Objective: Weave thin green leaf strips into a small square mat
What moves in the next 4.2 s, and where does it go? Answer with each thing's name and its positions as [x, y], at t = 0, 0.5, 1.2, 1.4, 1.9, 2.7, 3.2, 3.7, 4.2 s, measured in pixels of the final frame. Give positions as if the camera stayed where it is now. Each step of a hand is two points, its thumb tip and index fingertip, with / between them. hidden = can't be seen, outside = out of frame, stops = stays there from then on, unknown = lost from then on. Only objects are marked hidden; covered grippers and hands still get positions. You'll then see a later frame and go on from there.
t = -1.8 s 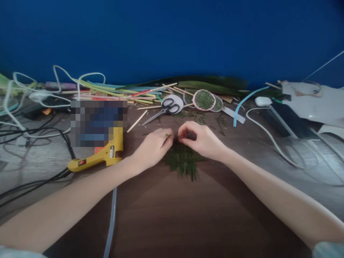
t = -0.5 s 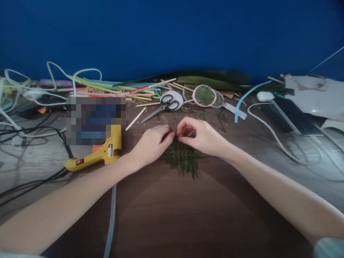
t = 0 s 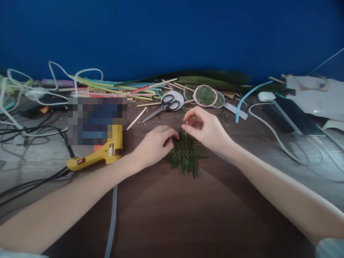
right hand: [185, 127]/[187, 123] [186, 135]/[187, 135] [190, 135]/[184, 138] [188, 129]/[183, 126] [190, 124]/[184, 126] [185, 131]/[183, 129] [183, 132]/[183, 131] stops

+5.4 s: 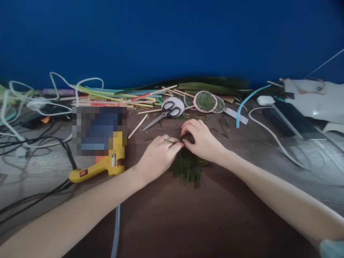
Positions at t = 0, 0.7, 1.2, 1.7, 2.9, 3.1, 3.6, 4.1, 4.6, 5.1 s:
right hand: [186, 140]/[184, 138] [187, 141]/[185, 138] [189, 142]/[188, 142] [187, 142]/[187, 140] [193, 144]/[188, 145] [194, 143]/[189, 145] [193, 142]/[190, 141] [182, 141]/[181, 143] [189, 141]/[187, 137] [187, 139]/[190, 140]

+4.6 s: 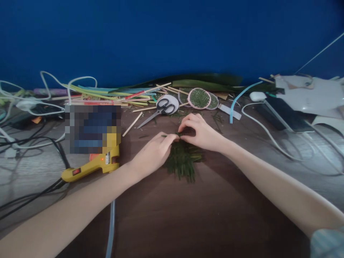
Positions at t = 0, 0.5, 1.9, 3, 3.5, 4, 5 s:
left hand: [169, 145]/[177, 141] [169, 145]/[177, 140] [168, 146]/[180, 130] [172, 148]/[182, 145] [170, 147]/[183, 142] stops
right hand: [183, 137]/[181, 134] [182, 136]/[184, 136] [182, 134]/[181, 126] [188, 135]/[187, 134] [183, 126]/[177, 130] [187, 133]/[183, 132] [184, 134]/[181, 131]

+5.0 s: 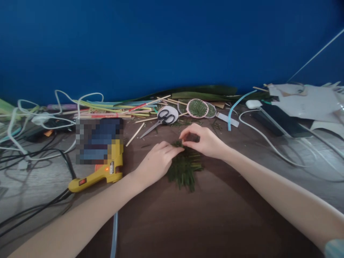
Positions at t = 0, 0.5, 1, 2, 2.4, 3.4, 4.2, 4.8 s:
right hand: [184, 142]/[182, 140] [185, 146]/[181, 141] [183, 147]/[183, 140] [187, 147]/[192, 148] [186, 144]/[187, 143] [183, 146]/[181, 144] [188, 145]/[185, 143] [190, 147]/[186, 145]

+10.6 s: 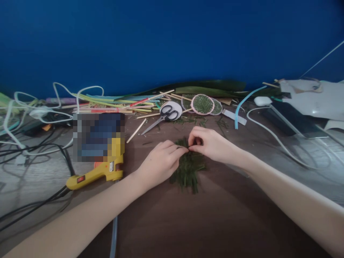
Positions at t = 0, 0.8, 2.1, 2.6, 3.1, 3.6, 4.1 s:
left hand: [177, 157]/[187, 151] [187, 167]/[186, 156] stops
right hand: [191, 147]/[193, 148] [190, 146]/[192, 146] [191, 144]/[192, 144] [190, 140]/[190, 141] [190, 142]/[193, 142] [192, 143]/[192, 143] [192, 144]/[189, 143]

